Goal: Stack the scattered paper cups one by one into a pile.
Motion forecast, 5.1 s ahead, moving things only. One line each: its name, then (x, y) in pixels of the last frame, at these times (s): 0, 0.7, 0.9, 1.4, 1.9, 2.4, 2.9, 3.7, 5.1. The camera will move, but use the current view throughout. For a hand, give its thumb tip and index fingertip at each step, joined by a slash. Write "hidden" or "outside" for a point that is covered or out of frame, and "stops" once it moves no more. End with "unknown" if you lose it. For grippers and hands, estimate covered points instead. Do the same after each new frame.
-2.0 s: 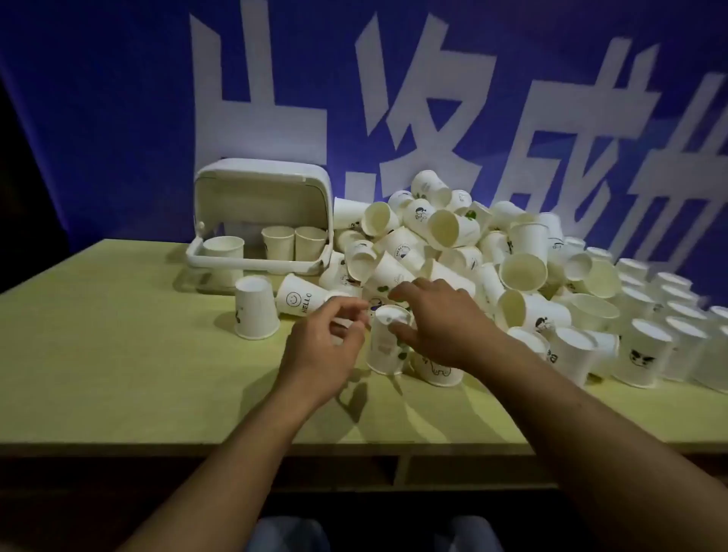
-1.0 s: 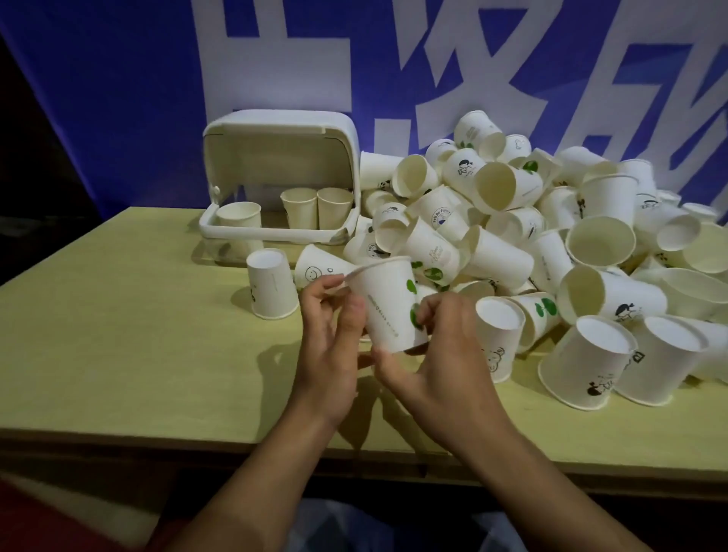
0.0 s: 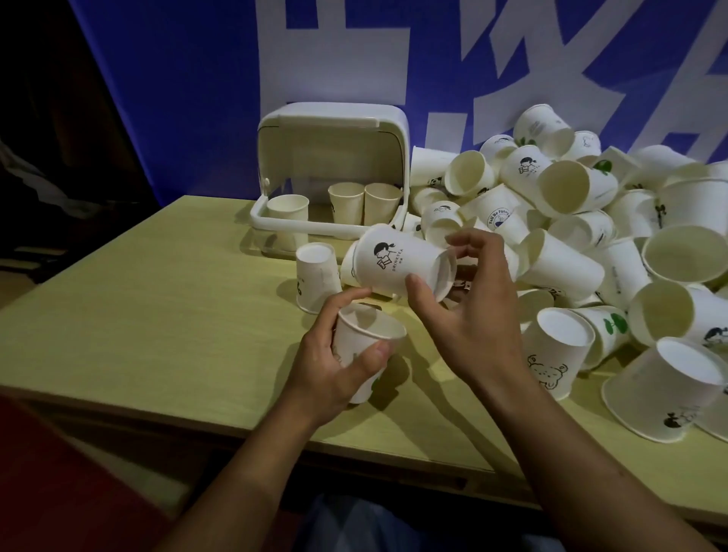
green leaf paper cup (stack base): (364, 351) (291, 320) (264, 327) (282, 333) (276, 336) (268, 325) (283, 326) (464, 347) (434, 339)
paper cup with girl drawing: (400, 262) (292, 281) hidden hidden hidden hidden hidden hidden hidden
paper cup with percent sign: (317, 277) (317, 277) (317, 277) (305, 258) (274, 252) (267, 285) hidden hidden hidden
paper cup with animal doodle: (554, 352) (554, 352) (554, 352) (554, 352) (554, 352) (554, 352) (554, 352) (554, 352) (437, 288)
left hand: (387, 342)/(370, 289) (309, 298)/(275, 249) (281, 305)/(252, 274) (299, 318)/(280, 274) (300, 321)/(274, 263) (288, 308)/(245, 250) (290, 305)/(278, 263) (470, 329)/(460, 278) (446, 321)/(413, 262)
right hand: (408, 278)/(449, 239) (321, 304)/(308, 264) (316, 267)/(315, 245) (309, 252)/(325, 251) (282, 288)/(301, 197) (327, 269)/(320, 248) (336, 281)/(342, 237) (536, 308)/(543, 283) (477, 299)/(459, 283)

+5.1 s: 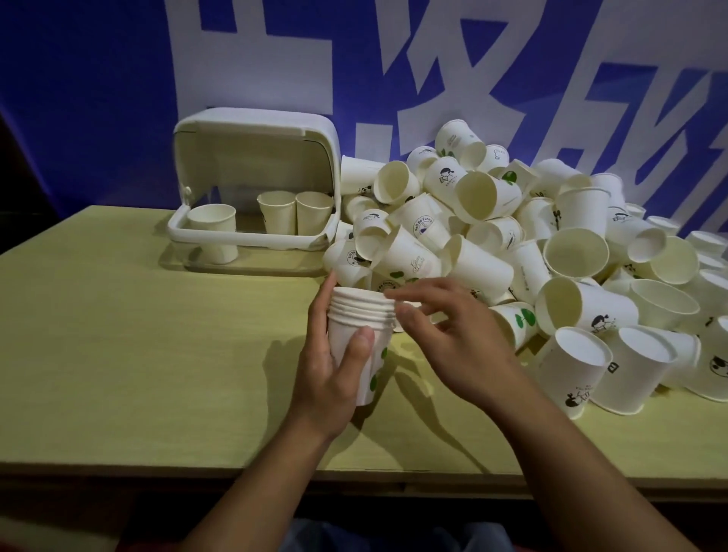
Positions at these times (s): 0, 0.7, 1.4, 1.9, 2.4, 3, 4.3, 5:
green leaf paper cup (stack base): (359, 347) (358, 351) (368, 354) (382, 360) (366, 354) (358, 352) (264, 327) (262, 337)
green leaf paper cup: (404, 259) (394, 229) hidden hidden hidden hidden hidden hidden
white paper cup with dark print: (477, 269) (467, 266) (457, 264) (448, 245) (371, 297) hidden hidden hidden
paper cup with blue whale logo: (386, 293) (386, 293) (386, 293) (386, 293) (386, 293) (386, 293) (350, 311) (260, 244)
paper cup with blue whale logo: (345, 257) (345, 257) (345, 257) (345, 257) (345, 257) (345, 257) (345, 257) (305, 287)
left hand: (370, 329)/(337, 272) (363, 323)/(342, 279) (369, 333)/(350, 288) (390, 338)/(372, 288) (371, 330)/(345, 271) (360, 324)/(340, 282) (252, 303)/(228, 247) (255, 310)/(230, 257)
right hand: (399, 305)/(382, 290) (384, 239)/(406, 183) (448, 268)/(445, 224) (446, 243)/(469, 197) (392, 313)/(391, 284) (415, 308)/(434, 278) (328, 320)/(338, 260) (268, 249)/(279, 195)

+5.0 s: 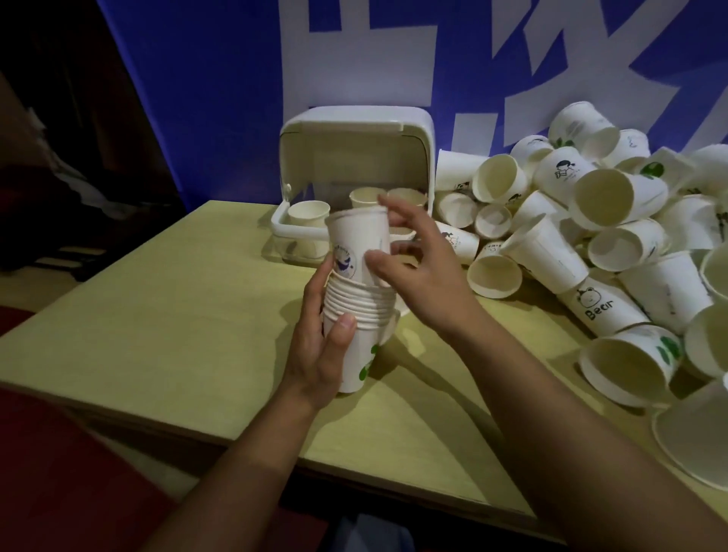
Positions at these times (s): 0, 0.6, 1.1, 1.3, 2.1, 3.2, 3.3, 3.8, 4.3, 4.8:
green leaf paper cup (stack base): (356, 338) (299, 316) (336, 320) (347, 324) (327, 317) (597, 366) (607, 378) (618, 409) (607, 414) (592, 391)
paper cup with blue whale logo: (395, 299) (359, 312) (418, 238) (379, 250) hidden hidden hidden hidden hidden hidden
paper cup with boy drawing: (387, 277) (387, 277) (387, 277) (392, 282) (405, 294) (704, 316) (723, 327) hidden hidden hidden
paper cup with boy drawing: outside outside outside outside outside outside outside outside (700, 305) (629, 319)
left hand: (352, 311)/(329, 256) (291, 291)/(260, 253) (337, 306)/(310, 249) (353, 314)/(329, 250) (317, 297)/(293, 247) (622, 361)/(574, 249) (629, 368)/(597, 255) (647, 417)/(644, 319) (655, 418)/(652, 296) (619, 379)/(612, 271)
right hand: (368, 250)/(382, 195) (355, 313)/(358, 271) (411, 245)/(470, 188) (377, 266)/(417, 202) (398, 301)/(414, 251) (723, 386)/outside (716, 404)/outside outside (706, 352)/outside (686, 376)/(675, 337)

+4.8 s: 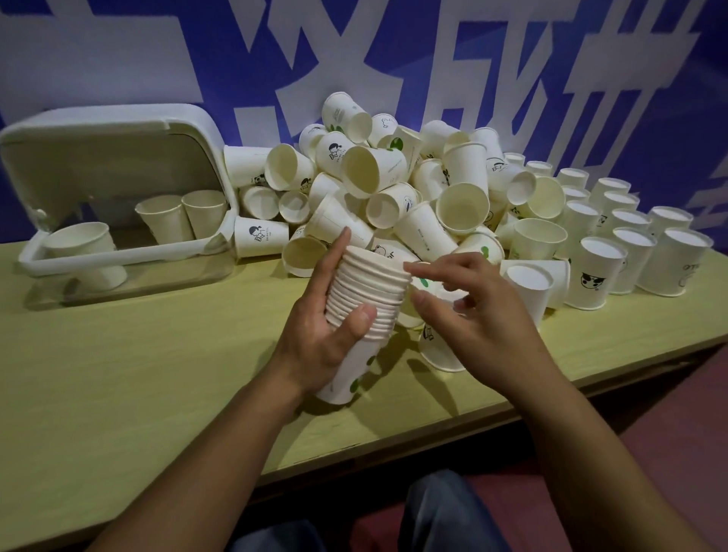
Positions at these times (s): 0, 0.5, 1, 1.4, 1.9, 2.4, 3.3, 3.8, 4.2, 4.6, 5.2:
green leaf paper cup (stack base): (361, 327) (363, 331) (363, 341) (333, 321) (314, 319) (357, 323) (426, 310) (443, 312) (410, 296) (380, 289) (368, 279)
paper cup with reading girl: (441, 339) (453, 323) (408, 234) (344, 253) hidden hidden hidden hidden hidden hidden hidden
green leaf paper cup: (411, 296) (411, 296) (411, 296) (411, 296) (399, 306) (442, 212) hidden hidden hidden hidden hidden
Bear paper cup: (527, 293) (527, 293) (527, 293) (527, 293) (527, 293) (526, 298) (525, 304) (529, 217) (445, 188) (387, 191) hidden
left hand: (373, 310)/(352, 227) (377, 314)/(365, 244) (384, 324)/(374, 242) (342, 299)/(314, 223) (315, 296)/(287, 231) (374, 315)/(364, 237) (446, 302)/(420, 226) (463, 312)/(460, 233) (430, 282)/(413, 207) (396, 270)/(367, 201) (381, 258)/(347, 197)
right hand: (412, 292)/(403, 266) (437, 301)/(463, 302) (412, 258)/(468, 188) (401, 293)/(373, 244) (380, 303)/(369, 261) (451, 185)/(473, 150) (501, 288)/(524, 291) (556, 218)/(597, 204) (440, 224)/(479, 148) (410, 216)/(425, 160) (444, 232)/(460, 169)

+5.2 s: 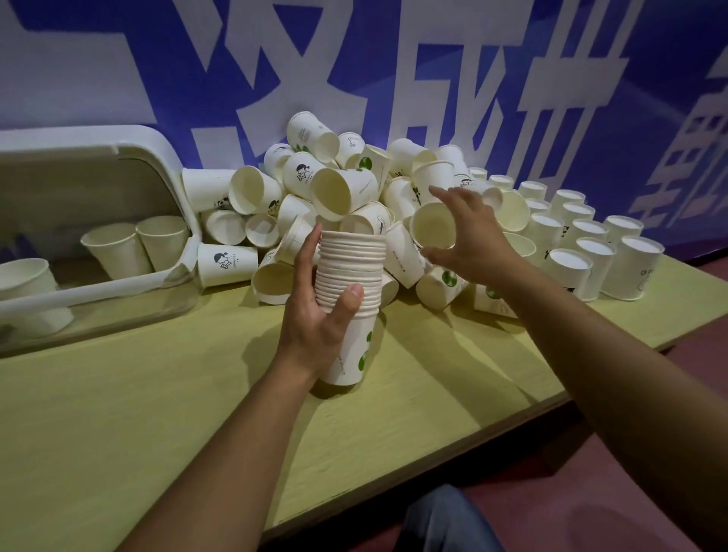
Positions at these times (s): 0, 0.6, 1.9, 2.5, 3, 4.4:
green leaf paper cup (stack base): (348, 308) (356, 311) (359, 318) (363, 321) (382, 331) (100, 328)
white paper cup: (436, 225) (440, 184) hidden hidden hidden hidden
green leaf paper cup: (496, 300) (496, 300) (492, 300) (496, 304) (455, 204) hidden
left hand: (361, 286)/(321, 223) (369, 293)/(330, 225) (379, 303)/(336, 228) (379, 304)/(335, 227) (392, 320)/(361, 235) (113, 296)/(28, 229)
right hand: (420, 251)/(431, 187) (452, 170)/(464, 131) (466, 304)/(464, 268) (474, 323)/(476, 270) (443, 218)/(476, 171) (132, 279)/(134, 222)

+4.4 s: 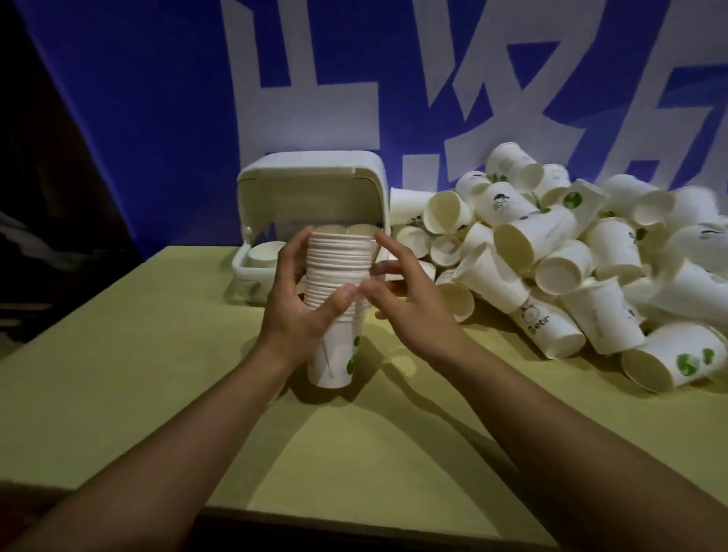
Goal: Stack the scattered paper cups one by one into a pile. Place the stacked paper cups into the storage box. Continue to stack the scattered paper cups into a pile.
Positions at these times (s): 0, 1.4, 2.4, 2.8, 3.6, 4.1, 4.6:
green leaf paper cup (stack base): (338, 307) (266, 242) (276, 222) (273, 220) (278, 226) stops
green leaf paper cup: (535, 237) (535, 237) (535, 237) (535, 237) (535, 237) (525, 249) (468, 262)
left hand: (352, 286)/(312, 227) (284, 242)/(236, 203) (294, 216)/(249, 202) (288, 200)/(243, 192) (451, 331)/(455, 312) (448, 338)/(459, 320) (447, 305)/(428, 262)
right hand: (363, 275)/(373, 231) (370, 320)/(358, 311) (366, 325)/(353, 321) (366, 328)/(352, 323) (519, 276)/(513, 232) (526, 271)/(501, 222) (465, 265)/(494, 223)

